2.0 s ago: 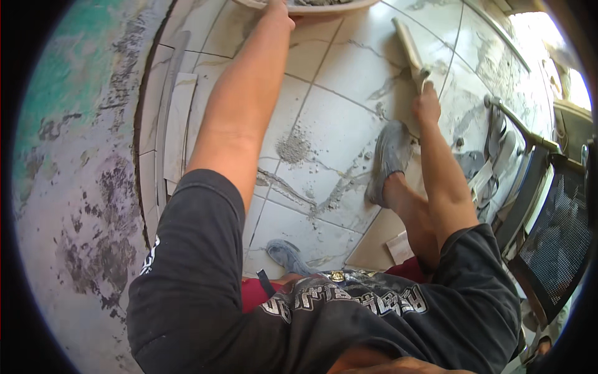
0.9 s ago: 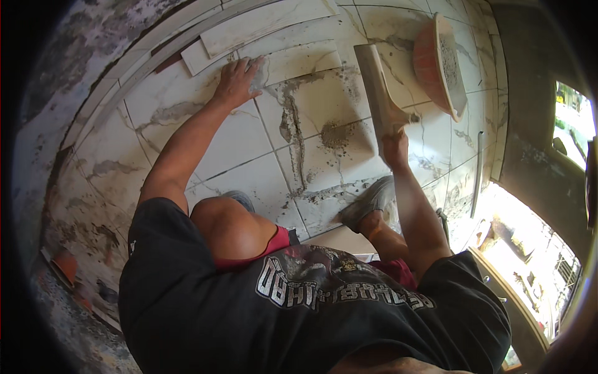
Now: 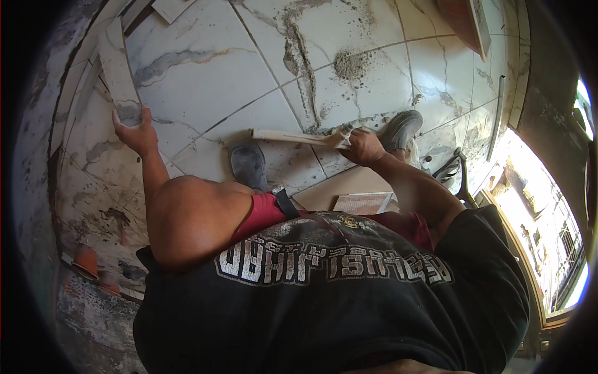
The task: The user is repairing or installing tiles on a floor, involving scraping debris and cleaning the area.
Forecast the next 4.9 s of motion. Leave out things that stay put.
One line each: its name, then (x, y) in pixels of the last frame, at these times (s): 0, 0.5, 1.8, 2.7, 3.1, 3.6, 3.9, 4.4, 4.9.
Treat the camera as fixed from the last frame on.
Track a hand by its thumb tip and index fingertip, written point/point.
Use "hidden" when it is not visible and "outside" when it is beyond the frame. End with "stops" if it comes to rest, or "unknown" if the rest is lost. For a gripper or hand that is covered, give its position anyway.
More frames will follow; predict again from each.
beige floor squeegee head: (313, 139) (336, 58) (382, 67) (396, 16) (360, 3) (320, 136) (340, 75) (397, 37) (376, 39)
left hand: (146, 104)/(114, 111) (144, 102)/(114, 111) (145, 103)/(117, 112) (144, 108)/(117, 114) (147, 109)/(121, 117) (135, 110)/(115, 120) (134, 109)/(115, 116) (133, 105)/(113, 111) (135, 96)/(116, 101)
right hand: (340, 150)/(343, 139) (357, 88)/(364, 82) (364, 92)/(380, 90) (391, 52)/(400, 44) (397, 37)/(395, 26) (361, 136)/(355, 128) (373, 93)/(377, 87) (407, 72)/(414, 63) (368, 68)/(382, 61)

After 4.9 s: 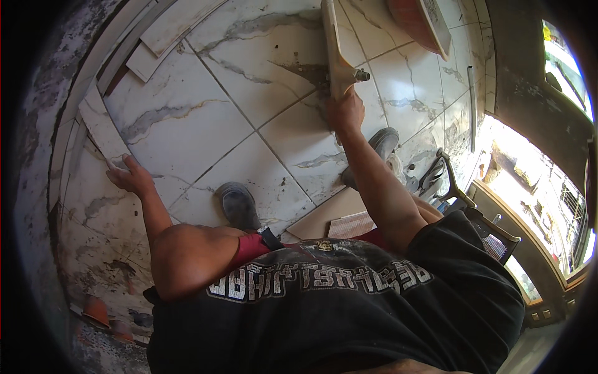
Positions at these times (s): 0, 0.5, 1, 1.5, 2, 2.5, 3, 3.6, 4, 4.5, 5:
beige floor squeegee head: (338, 67) (297, 73) (362, 15) (308, 75) (387, 78) (420, 109) (458, 119) (402, 68) (367, 64) (353, 74) (285, 77)
pink plastic dustpan scoop: (420, 22) (420, 22) (420, 22) (420, 22) (420, 22) (434, 11) (406, 13) (218, 102) (217, 114) (227, 120) (226, 124)
white marble-patterned tile strip: (103, 129) (107, 125) (111, 135) (118, 119) stops
left hand: (125, 154)/(107, 159) (121, 149)/(104, 154) (113, 157)/(95, 163) (81, 197)/(62, 196) outside (424, 13)/(400, 14) (361, 31)/(352, 27) (163, 215)/(159, 188) (171, 206)/(168, 189) (190, 195)/(177, 175) (194, 192)/(177, 172)
right hand: (335, 98)/(348, 88) (298, 104)/(308, 97) (374, 39)/(376, 24) (354, 79)/(342, 70) (417, 101)/(421, 101) (418, 134)/(418, 131) (442, 131)/(447, 130) (411, 87)/(411, 75) (362, 88)/(374, 77) (346, 100)/(356, 92) (296, 114)/(301, 104)

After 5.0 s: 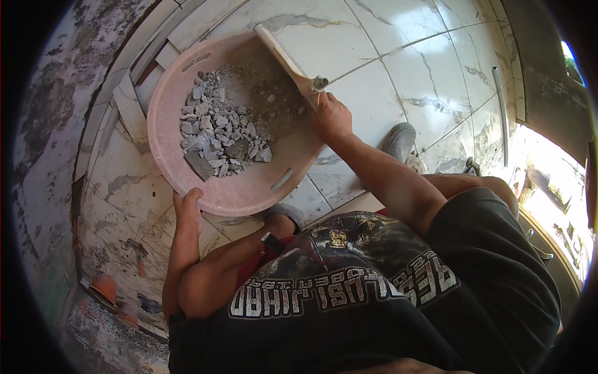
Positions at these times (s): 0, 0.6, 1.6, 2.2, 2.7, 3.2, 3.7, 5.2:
beige floor squeegee head: (295, 73) (309, 67) (240, 97) (256, 82) (224, 121) (216, 111) (259, 79) (262, 56)
pink plastic dustpan scoop: (235, 123) (225, 136) (207, 156) (208, 159) (205, 162) (196, 173) (197, 176) (216, 155)
left hand: (199, 191)/(188, 172) (191, 206)/(179, 187) (182, 218)/(172, 203) (185, 228)/(174, 214) (184, 227)/(176, 213) (183, 234)/(175, 223) (179, 240)/(172, 229) (197, 233)/(197, 214)
right hand: (315, 112)/(319, 100) (327, 104)/(333, 94) (272, 136)/(271, 122) (285, 120)/(288, 105) (269, 144)/(263, 127) (252, 150)/(246, 130) (277, 112)/(280, 97) (269, 84)/(276, 67)

